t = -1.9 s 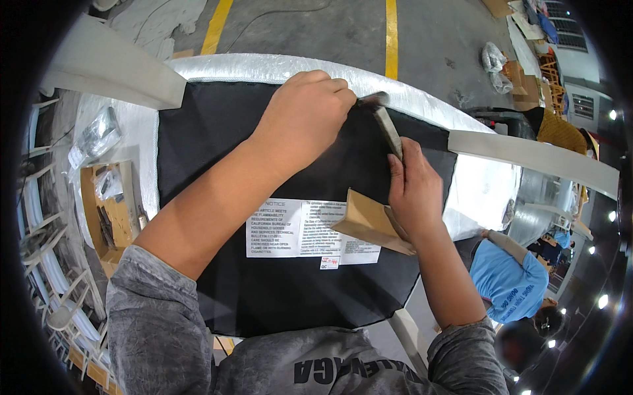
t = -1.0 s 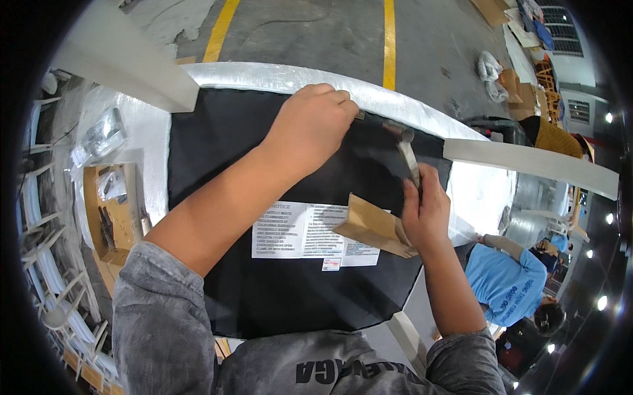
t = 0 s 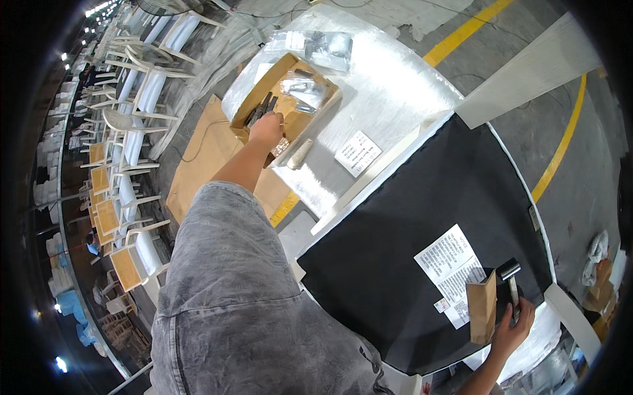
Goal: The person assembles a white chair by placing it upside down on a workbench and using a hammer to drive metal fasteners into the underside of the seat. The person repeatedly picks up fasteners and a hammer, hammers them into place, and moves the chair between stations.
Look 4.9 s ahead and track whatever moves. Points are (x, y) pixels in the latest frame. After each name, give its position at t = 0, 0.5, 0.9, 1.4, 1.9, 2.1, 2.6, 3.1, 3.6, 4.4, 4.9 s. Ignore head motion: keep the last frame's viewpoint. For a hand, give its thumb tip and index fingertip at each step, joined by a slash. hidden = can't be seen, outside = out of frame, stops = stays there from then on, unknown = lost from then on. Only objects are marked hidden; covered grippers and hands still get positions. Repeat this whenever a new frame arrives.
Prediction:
left hand: (282, 125)/(280, 123) (289, 127)/(285, 125) (362, 170)/(366, 164) (494, 274)/(506, 268) (495, 259)/(505, 253) (496, 259)/(505, 253) (515, 200)/(531, 203) (525, 195)/(526, 189) (525, 202)/(522, 194) (525, 202)/(525, 198) (521, 198)/(519, 194)
right hand: (513, 307)/(522, 298) (510, 308)/(519, 301) (523, 307)/(529, 303) (509, 282)/(504, 281) (510, 273)/(507, 271) (511, 271)/(509, 269) (544, 230)/(541, 231) (531, 214)/(529, 217) (528, 210)/(526, 212) (527, 207)/(527, 211) (532, 252)/(535, 252)

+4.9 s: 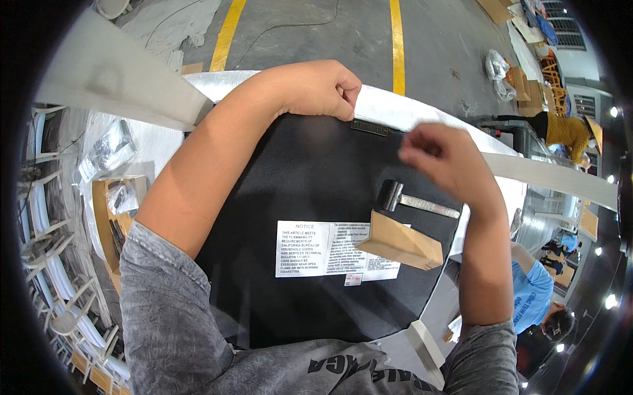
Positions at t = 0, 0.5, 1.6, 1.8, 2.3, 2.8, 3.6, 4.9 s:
metal hammer with pale handle: (414, 201) (419, 159) (385, 144) (404, 152) (392, 136) (400, 137) (386, 142) (416, 153)
right hand: (408, 157)/(414, 152) (417, 188)/(424, 166) (400, 174)/(399, 148) (407, 175)/(411, 151) (407, 163)/(405, 139) (409, 166)/(410, 142) (402, 171)/(407, 142) (421, 179)/(424, 147)

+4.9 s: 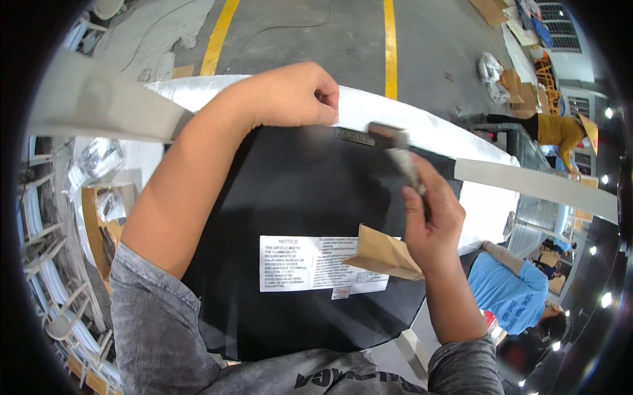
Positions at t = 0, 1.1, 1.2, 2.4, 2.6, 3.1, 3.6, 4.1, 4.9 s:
metal hammer with pale handle: (404, 163) (501, 181) (522, 199) (401, 167) (490, 201) (564, 288) (495, 394) outside (482, 362)
folded brown cardboard piece: (384, 254) (384, 254) (384, 254) (384, 254) (384, 254) (384, 254) (409, 250) outside (310, 376)
white cane-back armchair: (313, 237) (313, 237) (313, 237) (313, 237) (313, 237) (313, 237) (313, 237) (313, 237) (420, 287)
left hand: (335, 123)/(329, 118) (315, 123)/(321, 113) (313, 121)/(319, 112) (346, 132)/(335, 124) (344, 132)/(333, 123) (360, 139)/(342, 120) (378, 256)/(401, 213) outside (327, 392)/(319, 376)
right hand: (410, 190)/(413, 157) (438, 198)/(447, 172) (434, 200)/(443, 174) (414, 195)/(422, 176) (428, 198)/(438, 181) (567, 294)/(578, 286) outside/(499, 394) (434, 389)/(420, 383) (486, 349)/(476, 348)

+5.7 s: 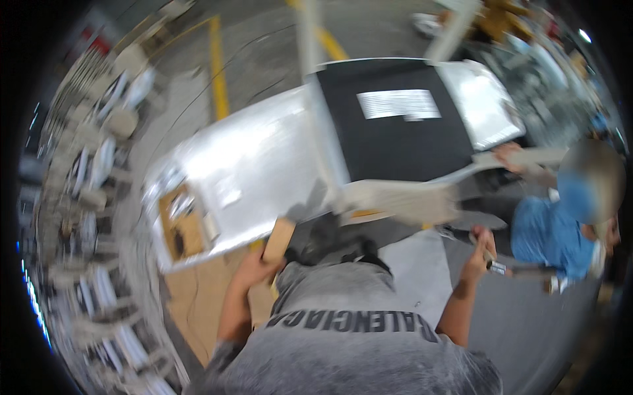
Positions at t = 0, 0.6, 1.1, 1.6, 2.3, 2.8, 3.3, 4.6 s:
metal hammer with pale handle: (491, 261) (273, 234) (226, 202) (209, 205) stops
folded brown cardboard piece: (278, 241) (196, 231) (164, 243) (161, 252) stops
left hand: (283, 263)/(273, 252) (207, 240)/(203, 242) (174, 247)/(165, 250) (178, 259)/(179, 259) (308, 373)/(310, 370) (315, 394)/(319, 390) outside outside
right hand: (485, 232)/(475, 232) (291, 239)/(298, 237) (245, 208)/(250, 203) (235, 208)/(235, 203) (202, 271)/(201, 266) (181, 271)/(178, 264) (216, 374)/(216, 373) outside

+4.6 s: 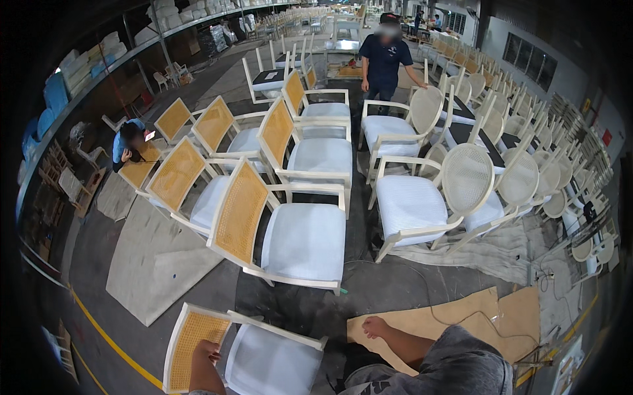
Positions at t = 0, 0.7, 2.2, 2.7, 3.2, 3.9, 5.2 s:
white cane-back armchair: (257, 355) (243, 369) hidden hidden hidden hidden hidden
left hand: (219, 344)/(215, 345) (174, 330)/(176, 338) (512, 392)/outside outside unknown
right hand: (359, 326)/(360, 328) (358, 314)/(360, 315) unknown

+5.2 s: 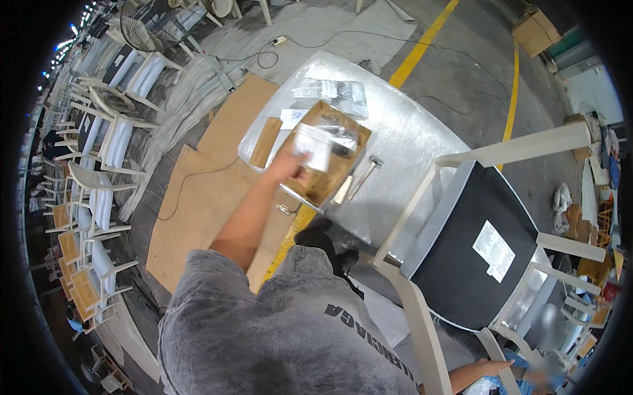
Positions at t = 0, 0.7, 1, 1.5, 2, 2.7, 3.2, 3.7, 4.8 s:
folded brown cardboard piece: (265, 142) (265, 142) (265, 142) (265, 142) (265, 142) (265, 142) (265, 142) (265, 142) (282, 211)
white cane-back armchair: (470, 247) (481, 266) (475, 258) (480, 248) (457, 234) (452, 229) stops
small white printed paper label: (314, 147) (317, 93) (309, 91) stops
left hand: (311, 153)/(309, 146) (306, 97)/(305, 88) (272, 94)/(271, 95) (439, 254)/(428, 210) (407, 229)/(399, 201) (303, 159)/(299, 157) (304, 155)/(301, 153) (314, 155)/(309, 155) (294, 225)/(308, 218)
right hand: (517, 357)/(514, 358) (525, 367)/(516, 374) (521, 344)/(515, 342) (503, 334)/(501, 327) (487, 324)/(488, 319) (385, 297)/(374, 304) (355, 194)/(357, 201) (342, 181)/(342, 184) (279, 252)/(284, 242)

